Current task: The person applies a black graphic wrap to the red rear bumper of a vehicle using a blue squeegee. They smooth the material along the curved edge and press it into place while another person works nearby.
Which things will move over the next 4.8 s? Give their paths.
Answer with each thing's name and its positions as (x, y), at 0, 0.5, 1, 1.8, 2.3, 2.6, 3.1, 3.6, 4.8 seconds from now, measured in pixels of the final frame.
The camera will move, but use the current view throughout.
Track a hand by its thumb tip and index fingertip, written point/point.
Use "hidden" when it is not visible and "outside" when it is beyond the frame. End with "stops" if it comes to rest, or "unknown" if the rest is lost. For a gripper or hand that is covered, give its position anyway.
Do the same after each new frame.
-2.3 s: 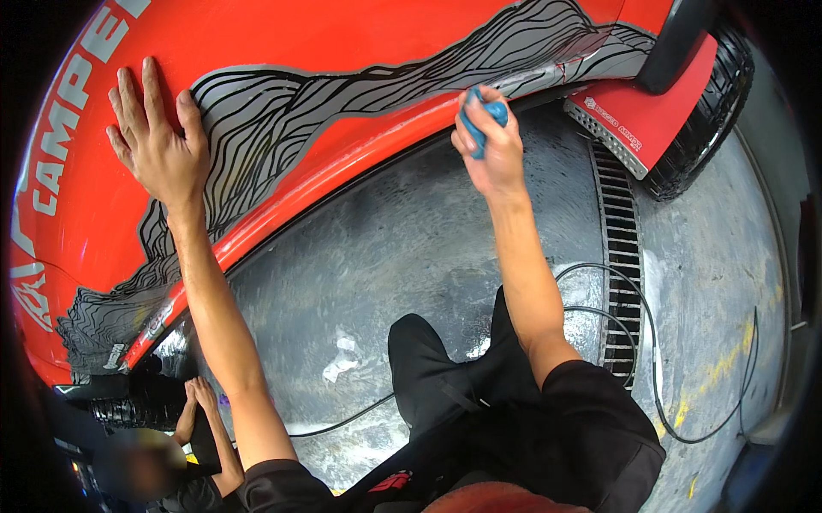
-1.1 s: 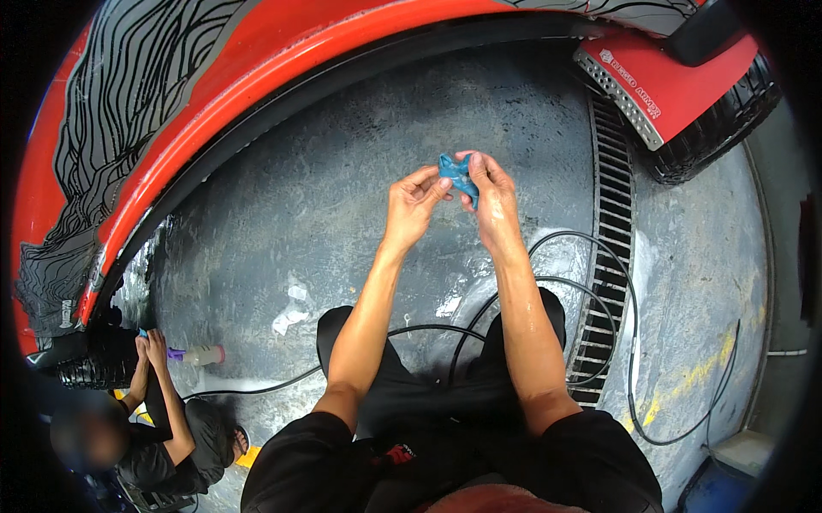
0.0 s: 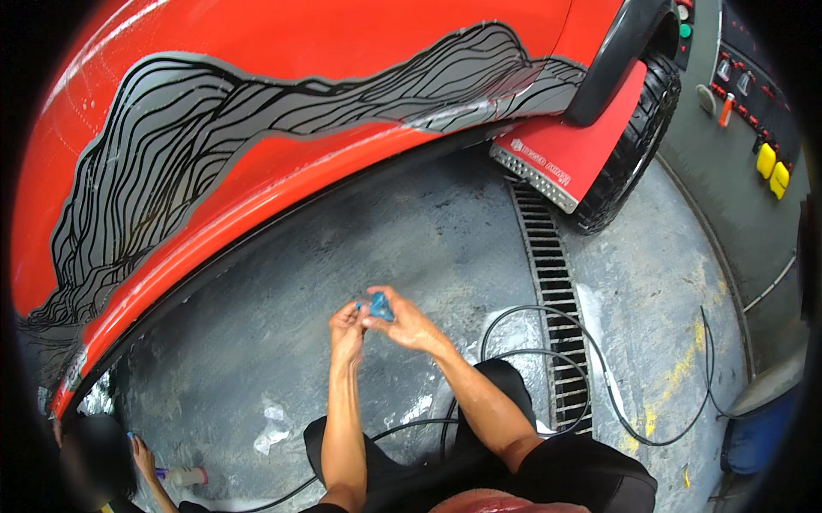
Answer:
blue clay lump: (379, 307) (380, 296) (375, 301) (379, 299) (375, 294) (374, 289) (401, 256) (447, 248) (363, 127)
left hand: (366, 306)/(369, 304) (368, 298)/(368, 294) (364, 294)/(364, 289) (386, 297)/(384, 294) (374, 289)/(373, 287) (366, 273)/(377, 279) (398, 255)/(395, 242) (432, 239)/(447, 228) (296, 169)/(291, 148)
right hand: (362, 322)/(371, 290) (368, 309)/(378, 293) (366, 304)/(379, 312) (381, 312)/(383, 306) (368, 304)/(364, 306) (374, 298)/(370, 299) (413, 254)/(389, 256) (452, 243)/(441, 232) (347, 135)/(361, 107)

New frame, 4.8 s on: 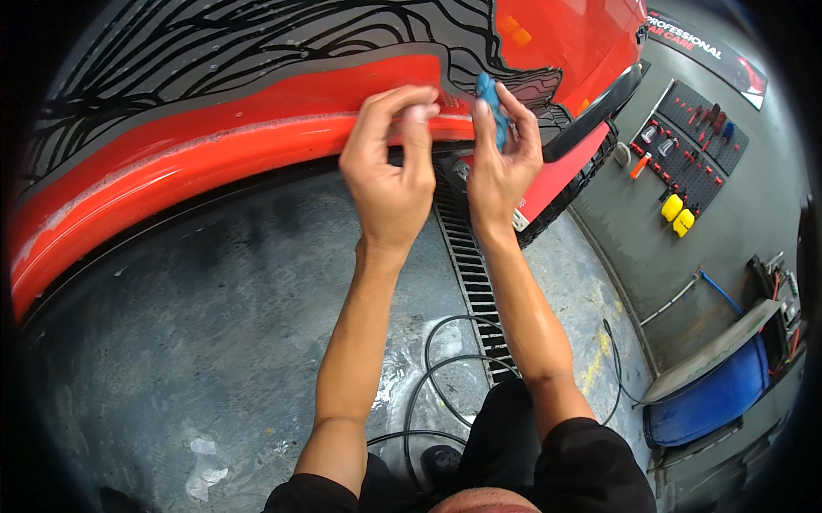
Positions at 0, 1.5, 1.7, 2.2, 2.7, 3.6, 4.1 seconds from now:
blue clay lump: (491, 105) (451, 101) (468, 101) (458, 96) (427, 90) (454, 120) (473, 123)
left hand: (422, 109)/(423, 85) (415, 110)/(420, 80) (404, 105)/(413, 75) (311, 87)/(328, 62) (300, 85)/(315, 52) (177, 89)/(193, 43) (222, 87)/(245, 46)
right hand: (473, 105)/(492, 88) (448, 88)/(453, 80) (453, 84)/(459, 79) (431, 78)/(436, 71) (413, 83)/(421, 74) (427, 106)/(436, 102) (459, 118)/(463, 113)

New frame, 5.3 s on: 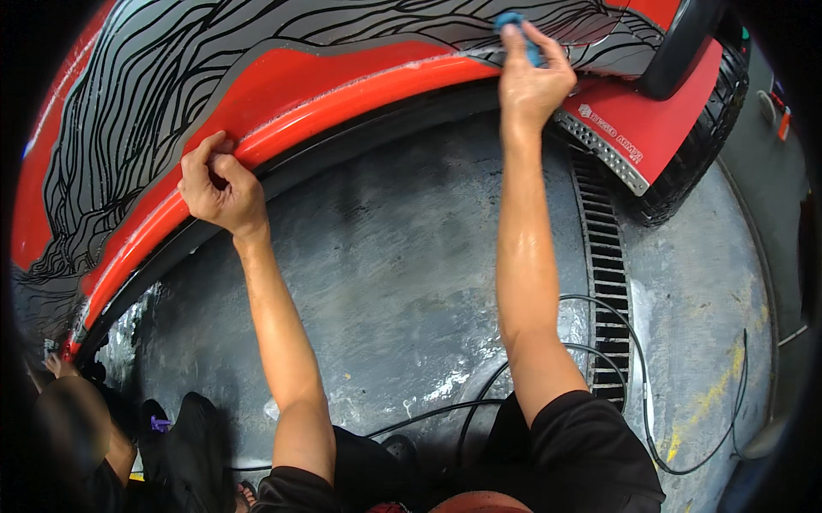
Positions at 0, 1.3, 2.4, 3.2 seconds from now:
blue clay lump: (518, 37) (499, 40) (518, 50) (483, 49)
right hand: (500, 25)/(511, 21) (472, 35)/(484, 26) (521, 51)/(530, 33) (470, 40)/(483, 32)

